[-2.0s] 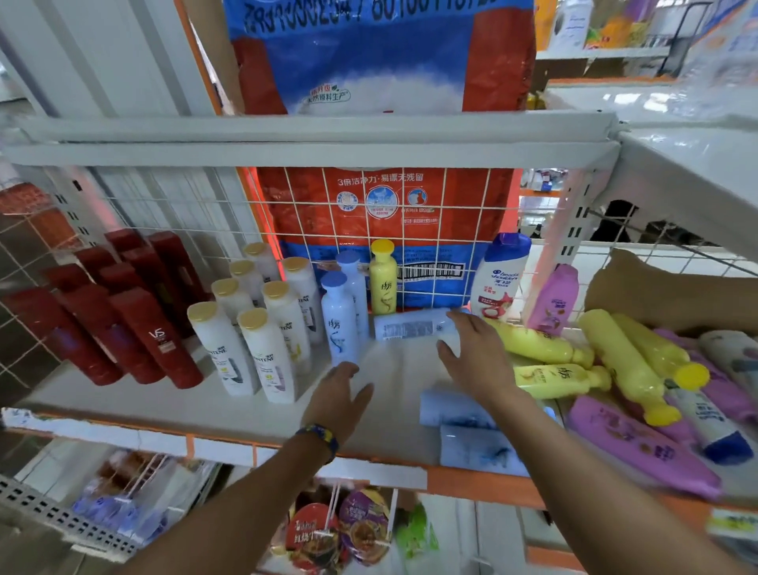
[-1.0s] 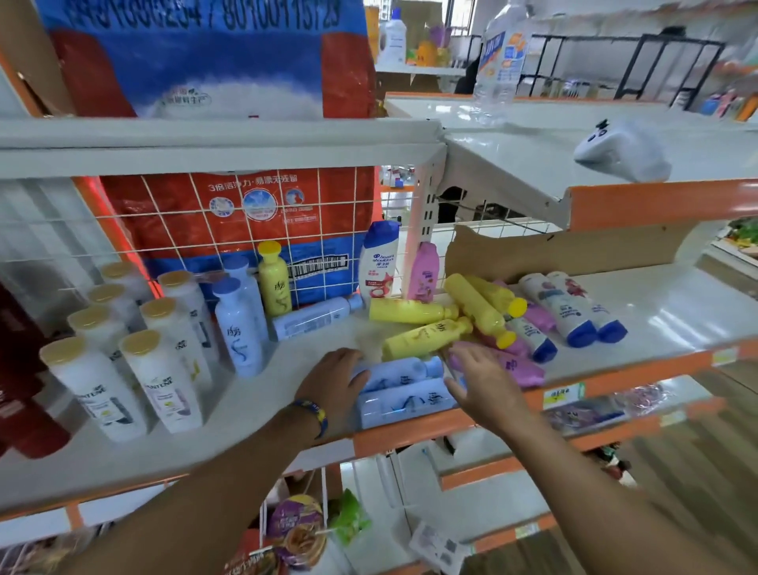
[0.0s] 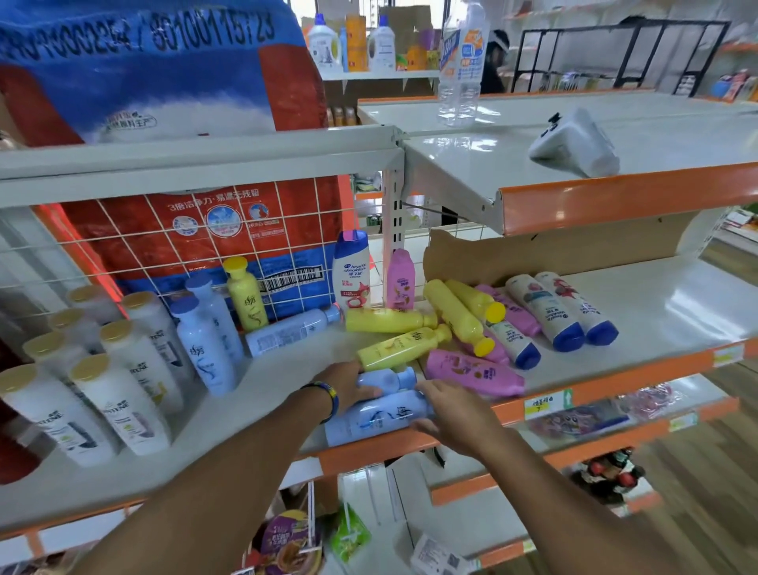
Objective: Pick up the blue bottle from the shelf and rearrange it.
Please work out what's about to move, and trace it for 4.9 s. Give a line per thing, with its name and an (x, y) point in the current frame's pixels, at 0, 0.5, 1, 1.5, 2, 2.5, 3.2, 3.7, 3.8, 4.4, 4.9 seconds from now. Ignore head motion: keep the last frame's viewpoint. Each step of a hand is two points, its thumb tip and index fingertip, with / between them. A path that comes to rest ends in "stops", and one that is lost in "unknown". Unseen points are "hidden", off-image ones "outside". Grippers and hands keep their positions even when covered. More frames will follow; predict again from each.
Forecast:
light blue bottle: (377, 382) (349, 376) (289, 368) (234, 379) (202, 396) (202, 391) (186, 375) (190, 383) stops
light blue bottle: (379, 417) (376, 416) (352, 391) (346, 351) (337, 346) (328, 344) (299, 353) (295, 354) (290, 352) (284, 357) (273, 342)
left hand: (382, 390)/(364, 381) (351, 388)/(337, 376) (306, 377)/(287, 356) (252, 388)/(241, 378) (228, 402)/(203, 380) (234, 397)/(196, 403) (217, 388)/(180, 384) (221, 421)/(186, 422) (219, 423)/(195, 425) (260, 428)/(254, 412) (262, 422)/(264, 407)
right hand: (408, 419)/(414, 385) (408, 425)/(410, 391) (374, 395)/(383, 366) (340, 360)/(337, 314) (324, 348)/(328, 313) (318, 350)/(323, 317) (284, 364)/(294, 326) (281, 364)/(293, 328) (277, 364)/(289, 330) (277, 359)/(290, 331) (267, 353)/(278, 325)

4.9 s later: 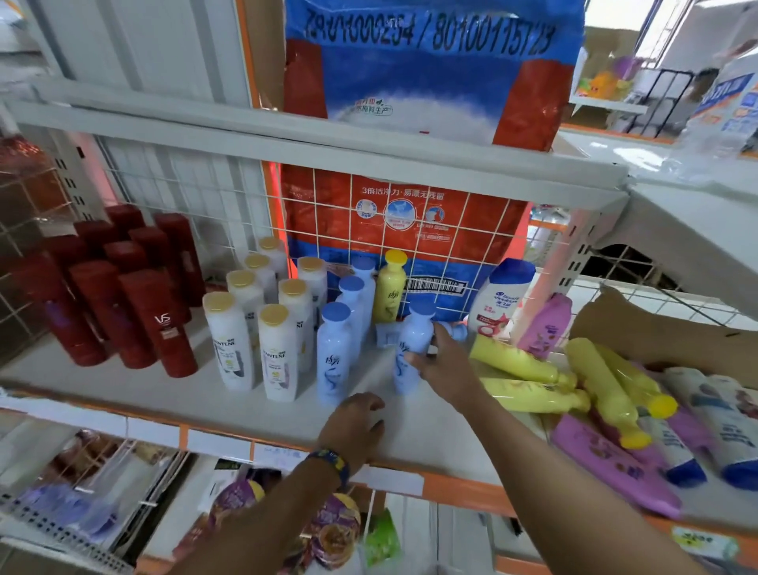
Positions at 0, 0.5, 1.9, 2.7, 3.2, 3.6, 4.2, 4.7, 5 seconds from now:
light blue bottle: (412, 345) (397, 329) (396, 329) (396, 329) (396, 329) (396, 329) (396, 329) (397, 321) (398, 316)
light blue bottle: (393, 334) (393, 334) (420, 334) (458, 326) (442, 351) (435, 362) (420, 364) (378, 360) (378, 358)
left hand: (380, 418)/(382, 403) (395, 408)/(387, 384) (386, 412)/(380, 390) (415, 404)/(412, 385) (413, 405)/(408, 387) (408, 414)/(404, 398) (389, 414)/(386, 400) (366, 415)/(361, 419) (372, 416)/(370, 419)
right hand: (405, 354)/(419, 330) (392, 339)/(398, 317) (436, 344)/(439, 322) (455, 320)/(463, 302) (437, 324)/(442, 304) (420, 319)/(437, 314) (412, 330)/(425, 316) (371, 323)/(391, 317) (362, 319)/(389, 312)

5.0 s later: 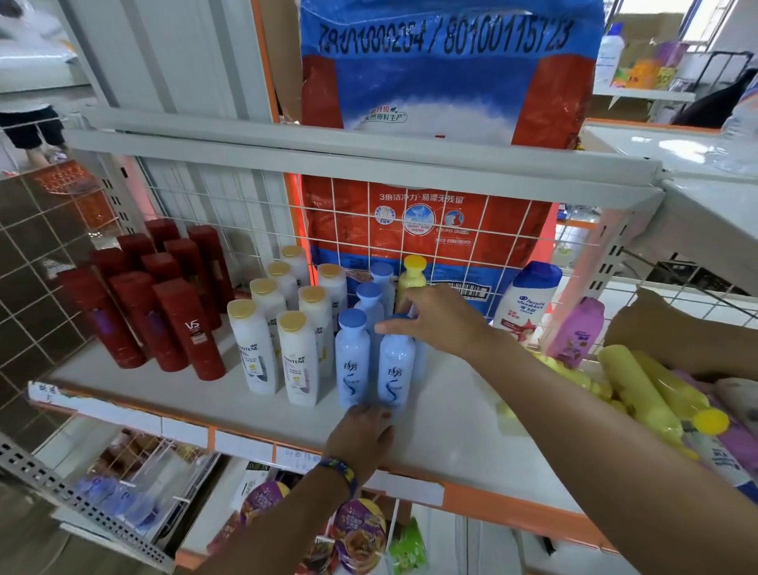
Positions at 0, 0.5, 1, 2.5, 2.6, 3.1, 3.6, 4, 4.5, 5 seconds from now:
light blue bottle: (417, 322) (419, 313) (404, 311) (406, 320) stops
yellow bottle: (411, 279) (411, 279) (411, 279) (437, 309) (441, 316) (450, 326) (451, 326) (448, 325) (451, 319) (451, 319)
left hand: (391, 423)/(389, 426) (388, 422)/(389, 417) (386, 418)/(385, 407) (382, 424)/(382, 429) (386, 422)/(386, 432) (384, 431)/(380, 442) (379, 435)/(379, 439) (386, 436)/(383, 447) (425, 453)/(423, 450) (512, 455)/(509, 432)
right hand: (378, 326)/(405, 318) (405, 307)/(414, 285) (395, 308)/(392, 284) (444, 286)/(448, 267) (447, 287)/(450, 269) (453, 298)/(451, 282) (453, 295)/(451, 284) (445, 298)/(450, 275) (478, 347)/(489, 312) (596, 405)/(606, 375)

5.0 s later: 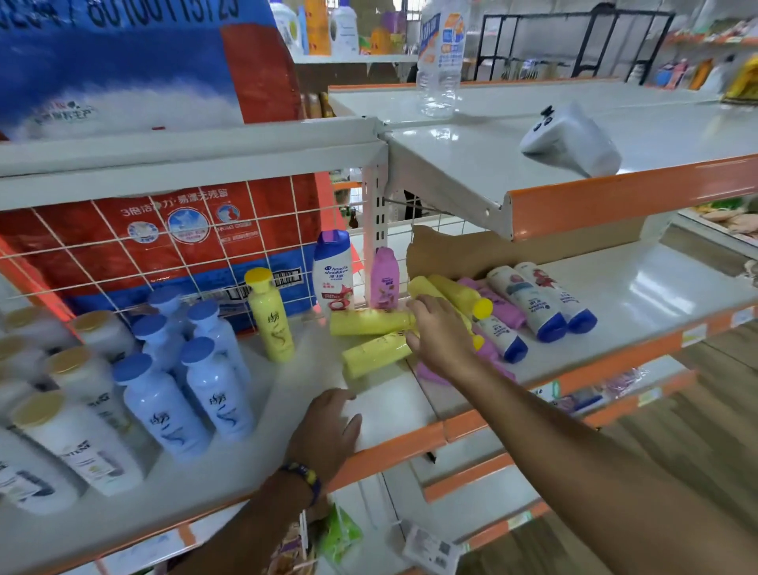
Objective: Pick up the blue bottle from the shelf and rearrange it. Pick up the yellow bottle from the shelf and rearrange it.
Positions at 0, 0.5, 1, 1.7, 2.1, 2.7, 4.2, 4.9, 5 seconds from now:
yellow bottle: (381, 352) (417, 340) (420, 334) (406, 338) (359, 331) (290, 385) (282, 399) (301, 387) (299, 389)
yellow bottle: (459, 296) (455, 291) (453, 289) (472, 275) (419, 279) (312, 331) (283, 339) (282, 326) (282, 326)
left hand: (360, 412)/(354, 393) (384, 365)/(376, 339) (398, 353)/(386, 331) (397, 355)/(383, 336) (362, 351)/(346, 323) (302, 391)/(283, 378) (283, 363)/(262, 361) (312, 350)/(285, 331) (302, 354)/(281, 333)
right hand: (409, 335)/(409, 307) (464, 311)/(471, 288) (468, 306)/(465, 295) (470, 263)/(488, 259) (399, 255)/(411, 243) (291, 298)/(303, 297) (269, 323)/(273, 291) (321, 411)/(316, 396) (321, 433)/(314, 417)

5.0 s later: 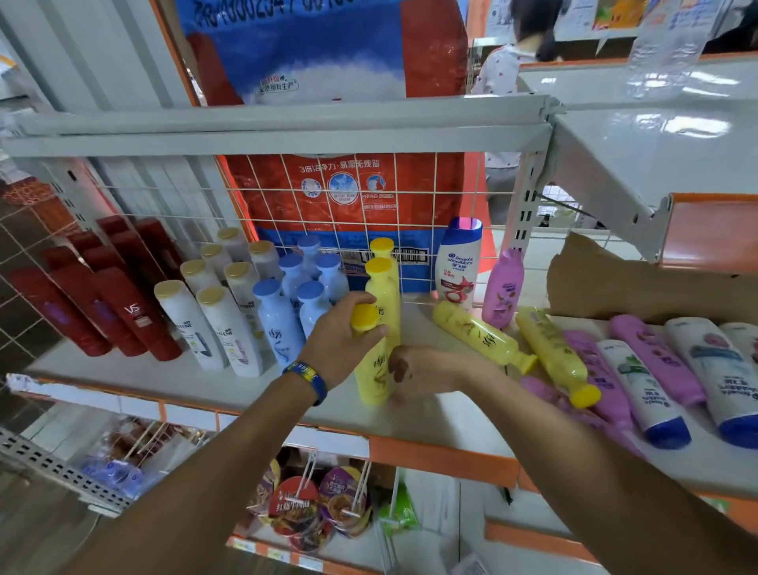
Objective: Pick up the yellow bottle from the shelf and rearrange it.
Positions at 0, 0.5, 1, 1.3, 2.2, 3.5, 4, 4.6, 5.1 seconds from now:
yellow bottle: (371, 354) (367, 351) (371, 338) (370, 334) stops
yellow bottle: (481, 336) (481, 336) (481, 336) (481, 336) (481, 336) (476, 337) (488, 325) (466, 347) (443, 360)
yellow bottle: (555, 354) (555, 354) (555, 354) (555, 354) (548, 342) (567, 345) (556, 324) (528, 323) (509, 320)
left hand: (387, 325)/(377, 300) (373, 323)/(367, 293) (363, 342)/(359, 333) (386, 358)/(387, 353) (450, 412)/(457, 397) (476, 353)/(501, 328) (502, 329)/(490, 298) (473, 347)/(454, 322) (454, 355)/(424, 326)
right hand: (386, 405)/(386, 388) (360, 390)/(375, 362) (366, 378)/(380, 362) (383, 384)/(390, 374) (547, 399)/(554, 368) (583, 360)/(603, 332) (552, 319)/(571, 314) (506, 317)/(527, 301) (494, 362)/(506, 343)

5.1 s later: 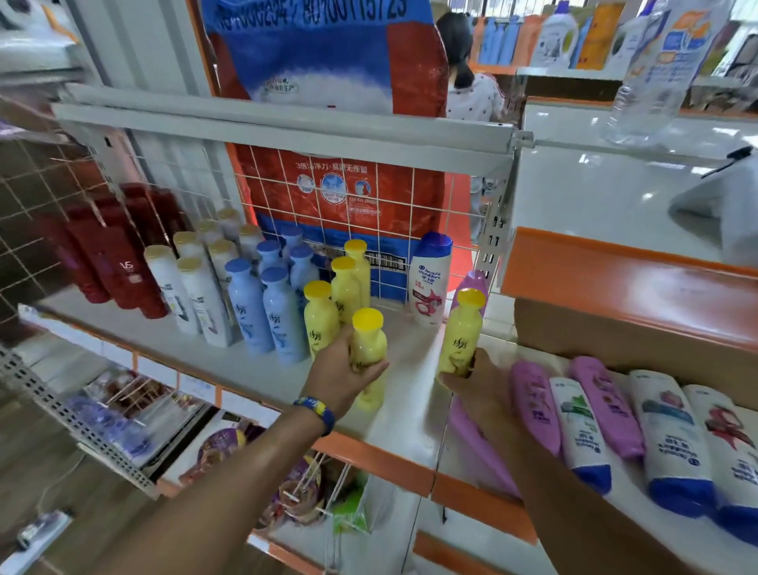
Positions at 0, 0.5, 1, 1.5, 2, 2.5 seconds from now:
yellow bottle: (368, 358) (360, 360) (357, 360) (356, 361) (368, 351) (362, 344)
yellow bottle: (461, 338) (407, 323) (387, 312) (380, 308) (385, 302) (385, 302)
left hand: (389, 359)/(370, 327) (379, 360)/(357, 335) (378, 362)/(353, 332) (374, 362)/(348, 334) (388, 351)/(368, 325) (379, 349)/(361, 323)
right hand: (440, 376)/(457, 361) (392, 361)/(409, 348) (377, 349)/(392, 338) (368, 345)/(384, 337) (386, 386)/(394, 360) (348, 385)/(371, 372)

